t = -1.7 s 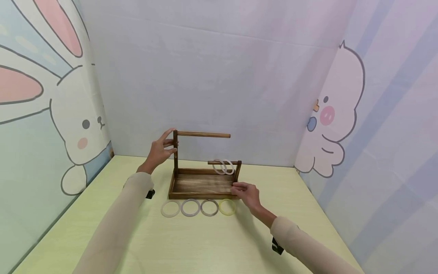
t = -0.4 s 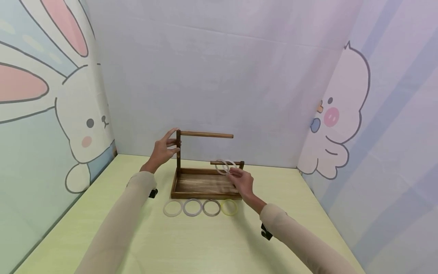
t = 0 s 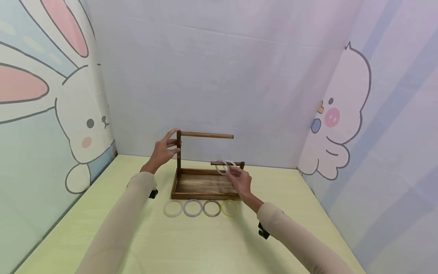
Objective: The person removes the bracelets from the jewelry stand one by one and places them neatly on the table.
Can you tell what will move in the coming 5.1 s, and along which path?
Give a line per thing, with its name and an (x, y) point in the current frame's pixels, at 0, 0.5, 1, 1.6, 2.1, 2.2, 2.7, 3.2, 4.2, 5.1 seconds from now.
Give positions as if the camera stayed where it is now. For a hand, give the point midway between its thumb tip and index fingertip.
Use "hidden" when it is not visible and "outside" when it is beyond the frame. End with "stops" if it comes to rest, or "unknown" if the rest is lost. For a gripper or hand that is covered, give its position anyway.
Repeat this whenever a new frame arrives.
pale gray-pink bangle: (222, 167) (221, 168) (220, 169) (215, 169) (211, 170) (210, 170) (206, 179) (201, 191) (188, 215) (182, 223)
right hand: (227, 172) (225, 172) (224, 172) (219, 173) (216, 172) (215, 172) (211, 179) (207, 191) (193, 213) (189, 220)

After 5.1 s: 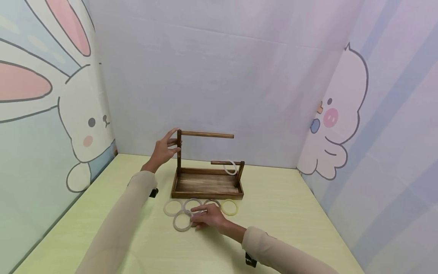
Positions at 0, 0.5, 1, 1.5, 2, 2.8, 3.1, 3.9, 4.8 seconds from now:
right hand: (189, 218) (189, 219) (189, 221) (187, 223) (186, 223) (196, 216) (201, 211) (220, 197) (233, 184)

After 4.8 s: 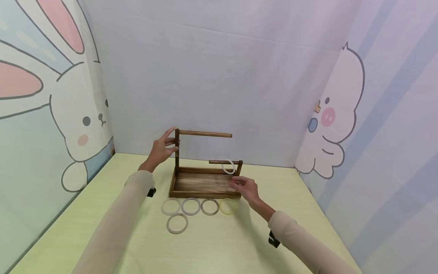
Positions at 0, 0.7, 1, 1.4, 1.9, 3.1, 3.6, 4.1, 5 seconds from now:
white bangle: (229, 167) (229, 167) (228, 166) (229, 167) (227, 167) (221, 167) (217, 166) (214, 167) (211, 167)
right hand: (231, 184) (234, 174) (234, 172) (232, 171) (233, 171) (226, 171) (223, 171) (219, 170) (216, 170)

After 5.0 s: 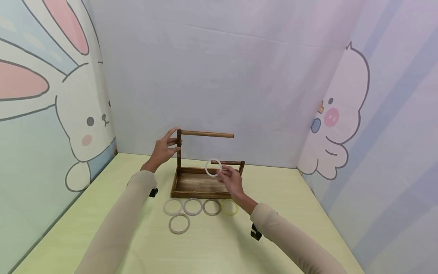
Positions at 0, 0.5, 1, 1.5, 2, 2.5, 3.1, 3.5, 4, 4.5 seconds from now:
white bangle: (214, 167) (212, 169) (211, 175) (206, 184) (204, 197) (200, 213) (199, 219) (199, 221) (200, 224) (200, 225)
right hand: (218, 171) (217, 172) (217, 177) (212, 187) (211, 199) (207, 212) (205, 218) (206, 220) stops

